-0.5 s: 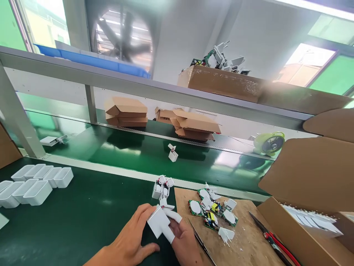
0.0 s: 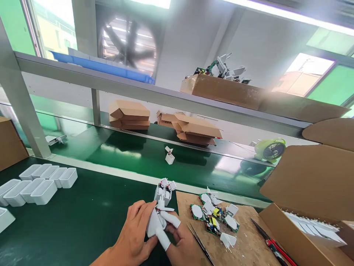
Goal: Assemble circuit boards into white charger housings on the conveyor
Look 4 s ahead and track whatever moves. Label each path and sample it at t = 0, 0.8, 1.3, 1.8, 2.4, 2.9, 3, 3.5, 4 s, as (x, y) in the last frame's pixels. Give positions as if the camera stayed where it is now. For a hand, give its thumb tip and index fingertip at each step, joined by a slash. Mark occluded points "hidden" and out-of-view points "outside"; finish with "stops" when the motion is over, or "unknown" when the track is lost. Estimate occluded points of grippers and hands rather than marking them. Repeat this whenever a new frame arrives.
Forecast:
white charger with plug cap: (155, 223) (156, 192) (153, 189) stops
white charger housing: (44, 191) (44, 191) (75, 198) (105, 205) (142, 218) (145, 215) stops
green circuit board with white plug: (197, 212) (197, 212) (181, 217) (163, 223) (157, 220) (155, 215) (154, 217) stops
left hand: (153, 230)/(156, 203) (151, 202)/(153, 183) (88, 174)/(90, 164) (106, 210)/(102, 214) (138, 241)/(145, 197) (138, 229)/(147, 196) (138, 227)/(146, 195) (138, 228)/(148, 196) (140, 228)/(148, 196)
right hand: (156, 230)/(155, 213) (173, 215)/(168, 200) unknown

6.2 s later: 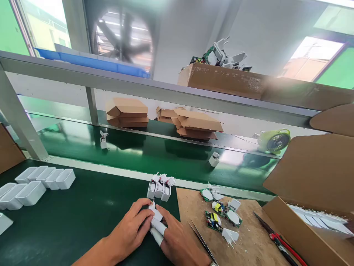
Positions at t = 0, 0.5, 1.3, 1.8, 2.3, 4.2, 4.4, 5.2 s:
white charger housing: (155, 220) (155, 211) (156, 220) (156, 225) (150, 220) (146, 188) stops
white charger housing: (66, 179) (66, 179) (66, 179) (66, 179) (66, 179) hidden (142, 223) (144, 220)
green circuit board with white plug: (207, 194) (207, 194) (207, 194) (207, 194) (207, 194) (210, 193) (207, 211) (168, 224)
left hand: (148, 217)/(156, 216) (128, 198)/(136, 194) (148, 232)/(149, 204) (154, 232)/(150, 203) (148, 226)/(150, 199) unknown
right hand: (165, 232)/(149, 218) (164, 219)/(154, 210) (160, 226)/(158, 216) (165, 216)/(152, 224) (156, 219)/(157, 205) (215, 203)/(207, 194) (210, 207)/(198, 201) (179, 249)/(170, 234)

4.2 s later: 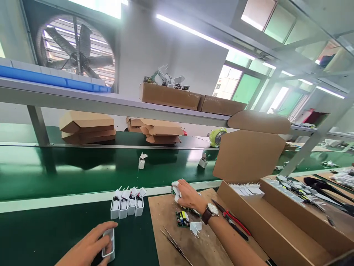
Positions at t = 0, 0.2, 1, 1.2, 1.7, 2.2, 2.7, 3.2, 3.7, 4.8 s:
white charger housing: hidden (110, 248) (111, 242) (111, 241) (104, 245) (111, 249) (110, 250) (110, 249) (110, 248) (119, 243)
green circuit board with white plug: (176, 191) (173, 209) (141, 237) (139, 238) (136, 238) (124, 245) (118, 247) (119, 246) (120, 244) hidden
right hand: (180, 198)/(173, 192) (174, 204)/(165, 202) (152, 257)/(144, 246) (152, 255)/(143, 245) (143, 251)/(137, 225) (136, 259)/(130, 229) (131, 261)/(123, 224) (134, 261)/(123, 224) (133, 260)/(124, 221) (128, 252)/(121, 234)

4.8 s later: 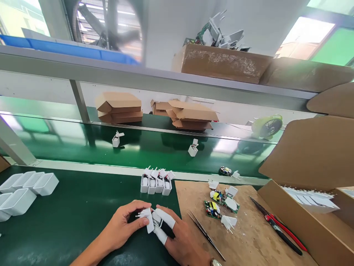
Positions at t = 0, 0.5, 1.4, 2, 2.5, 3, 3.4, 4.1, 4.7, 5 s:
white charger with plug cap: (152, 185) (152, 185) (152, 185) (152, 185) (152, 185) (152, 185) (152, 185) (152, 185) (162, 173) (167, 155)
white charger with plug cap: (159, 185) (159, 185) (159, 185) (159, 185) (159, 185) (159, 185) (159, 185) (159, 185) (169, 173) (172, 155)
white charger with plug cap: (167, 187) (167, 187) (167, 187) (167, 187) (167, 187) (167, 187) (167, 187) (167, 187) (176, 175) (179, 155)
white charger housing: (144, 184) (144, 184) (144, 184) (144, 184) (144, 184) (144, 184) (144, 184) (144, 184) (155, 172) (161, 154)
white charger housing: (153, 220) (155, 218) (153, 209) (156, 209) (152, 225) (137, 193) (141, 182) (141, 183) (148, 171) (155, 153)
white charger housing: (46, 184) (46, 184) (46, 184) (46, 184) (46, 184) (46, 184) (46, 184) (102, 192) (143, 213) (142, 218)
green circuit board with white plug: (225, 171) (225, 171) (225, 171) (225, 171) (225, 171) (225, 171) (185, 164) (163, 231) (164, 228) (164, 227)
left hand: (148, 218)/(152, 207) (154, 203)/(149, 210) (128, 189)/(136, 189) (145, 212)/(148, 203) (162, 236)/(150, 200) (139, 198)/(132, 175) (143, 195)/(140, 167) (104, 196)/(98, 203) (148, 176)/(147, 164) (158, 158)/(156, 148)
right hand: (159, 228)/(153, 212) (168, 234)/(153, 212) (163, 215)/(152, 207) (163, 218)/(153, 210) (163, 219)/(151, 221) (167, 198)/(162, 186) (188, 166)/(186, 164) (169, 222)/(163, 222) (171, 178)/(169, 170) (171, 155)/(172, 155)

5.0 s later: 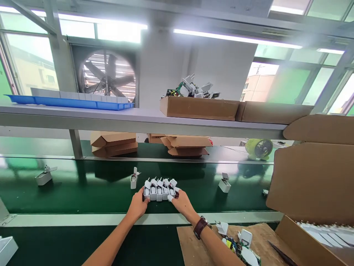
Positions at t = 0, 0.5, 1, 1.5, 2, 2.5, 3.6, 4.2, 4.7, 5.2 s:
white charger with plug cap: (159, 194) (124, 204) stops
white charger with plug cap: (165, 194) (130, 205) stops
white charger with plug cap: (172, 194) (135, 207) stops
white charger housing: (153, 194) (118, 203) stops
white charger housing: (147, 193) (49, 200) stops
green circuit board with white plug: hidden (246, 206) (246, 206) (246, 206) (246, 206) (246, 206) (246, 206) (246, 206) (220, 231) (202, 248)
left hand: (151, 197)/(149, 184) outside outside/(135, 247) outside/(135, 244) outside/(137, 247) outside/(135, 248) outside/(135, 249) outside/(139, 252) unknown
right hand: (166, 192)/(167, 191) outside outside outside/(156, 255) outside/(153, 261) outside/(152, 254) outside/(151, 251) outside (200, 201)/(200, 192) (207, 250)/(199, 245)

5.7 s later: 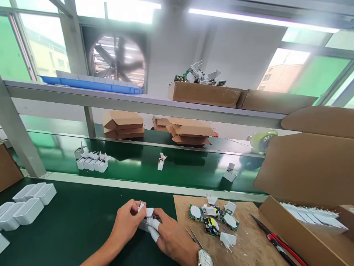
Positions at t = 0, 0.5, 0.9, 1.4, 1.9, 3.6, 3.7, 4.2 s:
white charger housing: (147, 222) (146, 221) (149, 212) (151, 210) (146, 219) (157, 194) stops
white charger housing: (46, 194) (46, 194) (46, 194) (46, 194) (46, 194) (59, 200) (91, 206) (140, 221)
green circuit board with white plug: (196, 212) (196, 212) (196, 212) (196, 212) (196, 212) (152, 221) (152, 223) (155, 215)
left hand: (144, 205)/(136, 216) (144, 196)/(141, 206) (115, 190)/(118, 195) (125, 200)/(126, 203) (147, 228)/(138, 202) (63, 204)/(59, 212) (91, 212)/(87, 219) (141, 236)/(140, 198)
right hand: (159, 234)/(146, 224) (155, 226)/(146, 219) (154, 218)/(146, 211) (156, 217)/(148, 211) (152, 214)/(145, 215) (161, 230)/(152, 210) (163, 231)/(152, 212) (164, 225)/(161, 206)

